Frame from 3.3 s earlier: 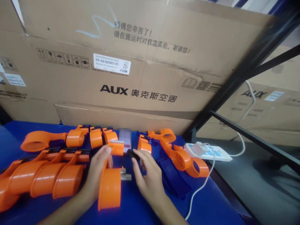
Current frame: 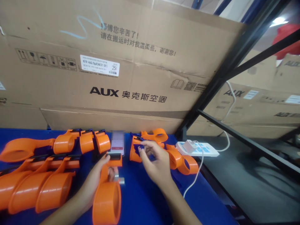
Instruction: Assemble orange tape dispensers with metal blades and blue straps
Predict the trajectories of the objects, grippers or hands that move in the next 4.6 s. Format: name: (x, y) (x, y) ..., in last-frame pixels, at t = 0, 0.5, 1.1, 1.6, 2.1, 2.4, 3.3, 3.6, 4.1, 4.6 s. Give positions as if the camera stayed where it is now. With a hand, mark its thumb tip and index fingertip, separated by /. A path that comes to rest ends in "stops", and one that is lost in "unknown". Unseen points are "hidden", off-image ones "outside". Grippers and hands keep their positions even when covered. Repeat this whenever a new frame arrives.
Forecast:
orange tape dispenser: (107, 194) (111, 194) (110, 193) (111, 194) (110, 194) (109, 194) (109, 203) (108, 205) (97, 188) (101, 196)
black roller: (115, 157) (112, 158) (109, 158) (109, 157) (108, 157) (108, 156) hidden hidden hidden hidden
small blue side cover: (139, 149) (122, 161) (118, 158) (118, 157) (117, 157) (116, 157) (117, 169) (116, 170) (92, 151) (100, 158)
metal blade: (115, 154) (112, 155) (110, 153) (110, 152) (109, 152) (108, 151) hidden hidden hidden hidden
left hand: (111, 154)/(115, 166) (115, 160)/(116, 162) (115, 159)/(114, 163) (115, 158)/(114, 164) (114, 159)/(113, 165) (113, 158)/(113, 163) (119, 171)/(123, 155) (121, 171)/(125, 158) (94, 147)/(111, 148) (102, 153)/(113, 151)
right hand: (142, 147)/(140, 144) (124, 164)/(121, 156) (123, 165)/(119, 156) (123, 165)/(118, 156) (123, 165)/(117, 157) (123, 166)/(116, 157) (120, 165)/(123, 154) (118, 169)/(123, 159) (125, 158)/(122, 158) (151, 144)/(148, 142)

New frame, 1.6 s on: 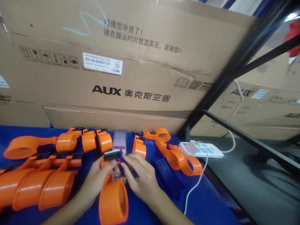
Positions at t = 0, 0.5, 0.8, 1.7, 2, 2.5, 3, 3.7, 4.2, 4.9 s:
orange tape dispenser: (113, 194) (112, 194) (111, 194) (112, 204) (110, 205) (99, 187) (103, 196) (104, 198) (105, 199) (108, 205)
small blue side cover: (120, 157) (119, 157) (118, 156) (119, 169) (119, 170) (94, 150) (102, 157) (106, 159) (107, 158) (108, 173)
curved blue strap: hidden hidden hidden hidden hidden hidden hidden (164, 172) (161, 167) (133, 163)
left hand: (117, 158)/(116, 164) (116, 159)/(116, 165) (115, 158)/(115, 163) (121, 171)/(125, 155) (123, 172)/(127, 158) (96, 146)/(113, 148) (104, 152)/(115, 151) (109, 154)/(117, 152) (109, 154)/(119, 152) (109, 166)/(119, 155)
right hand: (125, 165)/(120, 156) (125, 165)/(120, 156) (125, 166)/(118, 157) (122, 165)/(125, 153) (121, 169)/(126, 159) (128, 158)/(124, 157) (155, 144)/(151, 142) (164, 159)/(159, 154) (163, 155)/(158, 154) (131, 162)/(132, 154)

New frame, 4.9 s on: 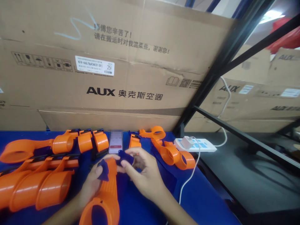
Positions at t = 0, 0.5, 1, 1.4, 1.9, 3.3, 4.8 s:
orange tape dispenser: (103, 200) (101, 198) (116, 181) (125, 170) (125, 170) (105, 165) hidden
small blue side cover: (104, 170) (96, 163) (103, 160) (107, 159) (108, 162) hidden hidden
curved blue strap: (127, 159) (116, 160) (132, 152) (129, 155) (129, 157) (121, 169) hidden
left hand: (104, 163)/(115, 152) (99, 155)/(113, 150) unknown
right hand: (125, 158)/(126, 151) (119, 161)/(116, 150) (131, 156)/(129, 141) (128, 159)/(122, 148) (128, 162)/(122, 150) (123, 180)/(115, 162) unknown

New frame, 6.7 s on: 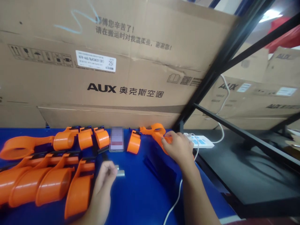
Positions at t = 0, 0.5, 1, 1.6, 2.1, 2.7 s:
orange tape dispenser: (80, 191) (72, 186) (70, 183) stops
orange tape dispenser: (164, 142) (161, 138) (154, 139) (107, 165) (106, 171) (103, 178)
metal blade: (116, 167) (116, 167) (116, 167) hidden hidden (122, 153)
left hand: (115, 166)/(114, 171) (99, 155)/(98, 154) (105, 156)/(105, 153) (100, 155)/(103, 148) unknown
right hand: (164, 137)/(166, 136) (162, 133)/(163, 133) (159, 135)/(159, 132) (132, 156)/(120, 152) (121, 166)/(118, 167) (127, 157)/(126, 160)

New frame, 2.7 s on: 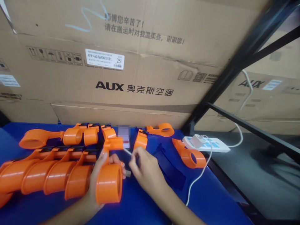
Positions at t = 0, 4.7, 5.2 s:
orange tape dispenser: (110, 176) (119, 188) (121, 190)
metal blade: (128, 152) (121, 145) (125, 146)
black roller: hidden (136, 147) (127, 150)
left hand: (110, 151)/(117, 162) (117, 156)/(123, 164) (123, 157)/(124, 155)
right hand: (133, 156)/(133, 160) (143, 149)/(144, 146) (134, 152)/(133, 149)

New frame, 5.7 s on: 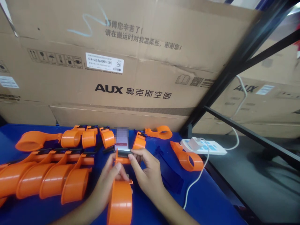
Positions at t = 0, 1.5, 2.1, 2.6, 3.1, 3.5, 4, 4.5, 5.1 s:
orange tape dispenser: (120, 194) (117, 195) (114, 195) (118, 197) (115, 197) (116, 197) (116, 198) (116, 200) (122, 204)
black roller: (124, 154) (124, 155) (120, 156) (120, 156) (118, 157) (118, 158) (120, 158) (122, 161) hidden
small blue side cover: hidden (155, 148) (140, 149) (137, 155) (129, 160) (127, 162) (127, 163) (129, 166) (131, 168)
left hand: (123, 159)/(124, 159) (122, 158)/(123, 174) (122, 158)/(123, 162) (123, 158)/(121, 151) (123, 160)/(120, 156) (122, 160)/(120, 155) (124, 161)/(122, 153) (125, 163)/(124, 154) (128, 169)/(127, 151)
right hand: (131, 155)/(130, 152) (154, 148)/(155, 143) (140, 148)/(139, 142) (135, 155)/(132, 150) (130, 161)/(133, 164) (128, 163)/(133, 168) (127, 167)/(135, 172) (129, 170)/(138, 175) (132, 157)/(127, 154)

